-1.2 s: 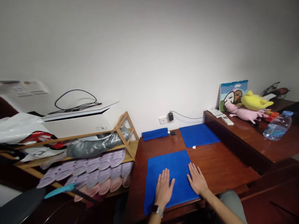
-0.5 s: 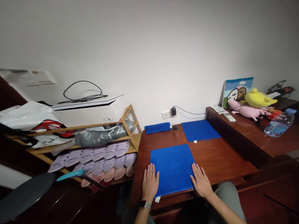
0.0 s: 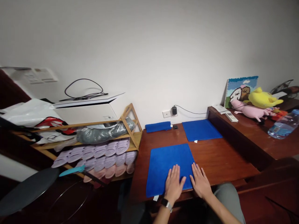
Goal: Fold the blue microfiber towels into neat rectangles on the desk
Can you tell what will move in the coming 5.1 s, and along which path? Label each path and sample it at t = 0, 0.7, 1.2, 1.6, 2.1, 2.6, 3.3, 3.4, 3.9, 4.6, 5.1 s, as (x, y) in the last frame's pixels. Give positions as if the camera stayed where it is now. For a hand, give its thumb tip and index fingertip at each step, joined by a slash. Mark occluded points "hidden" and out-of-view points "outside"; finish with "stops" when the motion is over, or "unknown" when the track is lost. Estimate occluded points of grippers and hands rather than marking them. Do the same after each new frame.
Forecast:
left hand: (182, 178)/(179, 166) (157, 182)/(153, 171) (189, 187)/(186, 172) (153, 194)/(148, 182) (155, 193)/(151, 181) (174, 162)/(173, 153) (156, 154)/(151, 149) (156, 154)/(152, 149) stops
right hand: (190, 176)/(191, 165) (193, 189)/(195, 174) (193, 190)/(194, 175) (192, 191)/(194, 175) (184, 153)/(186, 147) (183, 151)/(185, 145) (183, 151)/(185, 145) (183, 151)/(185, 145) (182, 149)/(184, 143) (182, 149)/(184, 144) (184, 156)/(186, 149)

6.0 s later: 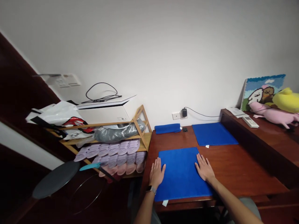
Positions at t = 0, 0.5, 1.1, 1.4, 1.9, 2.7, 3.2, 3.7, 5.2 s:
left hand: (165, 164)/(160, 157) (165, 164)/(160, 157) (190, 167)/(188, 157) (186, 169)/(182, 160) (165, 169)/(160, 162) (177, 180)/(171, 170) (162, 183)/(157, 173) (172, 168)/(168, 160) (170, 191)/(165, 178)
right hand: (195, 163)/(197, 155) (197, 171)/(199, 162) (196, 168)/(198, 159) (197, 169)/(198, 160) (198, 175)/(200, 164) (199, 181)/(200, 169) (199, 181)/(201, 169) (199, 181)/(200, 169) (198, 169)/(199, 160)

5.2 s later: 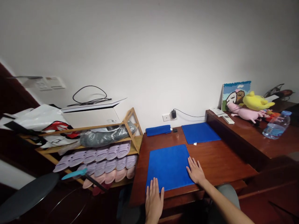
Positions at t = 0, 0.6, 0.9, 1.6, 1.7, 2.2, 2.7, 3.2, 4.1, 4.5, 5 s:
left hand: (161, 190)/(156, 178) (190, 167)/(188, 159) (159, 168)/(156, 161) (155, 169)/(151, 162) (159, 167)/(155, 160) (181, 160)/(178, 152) (154, 162)/(151, 155) (161, 177)/(158, 167) (184, 155)/(182, 149) (182, 154)/(182, 149) (158, 154)/(156, 149)
right hand: (187, 166)/(188, 158) (189, 168)/(188, 160) (187, 167)/(188, 159) (183, 158)/(186, 152) stops

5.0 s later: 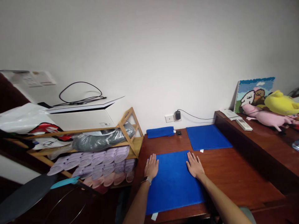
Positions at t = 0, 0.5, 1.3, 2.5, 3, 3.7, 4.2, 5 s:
blue microfiber towel: (173, 179) (173, 179) (173, 179) (173, 179) (173, 179) (173, 179) (173, 179) (176, 188)
left hand: (159, 160)/(158, 154) (156, 162)/(154, 155) (168, 159)/(166, 153) (188, 173)/(185, 162) (154, 176)/(151, 167) (162, 196)/(157, 183) outside/(153, 212) (135, 193)/(137, 187)
right hand: (187, 161)/(188, 153) (186, 158)/(188, 151) (187, 159)/(188, 151) (191, 172)/(191, 162) (192, 173)/(193, 164) (194, 190)/(194, 177) (206, 217)/(199, 200) (221, 178)/(211, 168)

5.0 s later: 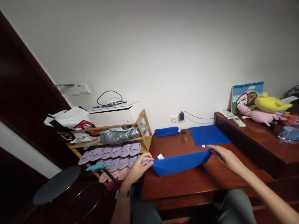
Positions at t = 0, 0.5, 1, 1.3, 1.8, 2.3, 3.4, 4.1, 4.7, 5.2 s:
blue microfiber towel: (181, 164) (191, 171) (204, 166) (216, 159) (210, 118) (207, 131) (208, 134) stops
blue microfiber towel: (167, 131) (167, 131) (167, 131) (167, 131) (167, 131) (167, 131) (166, 131) (171, 143) (188, 166) (186, 166)
left hand: (154, 162)/(154, 161) (157, 157)/(159, 158) (169, 158)/(168, 154) (188, 138)/(187, 136) (192, 122)/(194, 121) (196, 143)/(199, 143) (161, 154)/(163, 151) (165, 151)/(163, 148) (170, 145)/(173, 143) (174, 148)/(176, 149)
right hand: (213, 154)/(207, 149) (224, 150)/(216, 147) (250, 155)/(243, 152) (239, 130)/(235, 132) (230, 115)/(227, 114) (230, 140)/(225, 139) (175, 135)/(174, 135) (172, 130)/(172, 131) (178, 141)/(179, 140) (184, 141)/(183, 141)

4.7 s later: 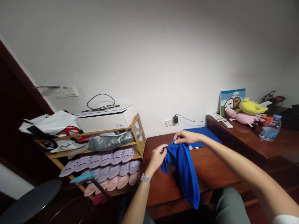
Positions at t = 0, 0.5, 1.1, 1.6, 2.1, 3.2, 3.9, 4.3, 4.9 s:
blue microfiber towel: (184, 167) (182, 167) (192, 160) (187, 169) (191, 172) (183, 170) (184, 175) (189, 174) (190, 177)
left hand: (166, 148)/(169, 146) (171, 151)/(172, 151) (147, 154)/(146, 149) (143, 165)/(146, 163) (149, 166)/(148, 165) unknown
right hand: (174, 143)/(175, 142) (180, 142)/(179, 143) (222, 126)/(223, 131) unknown

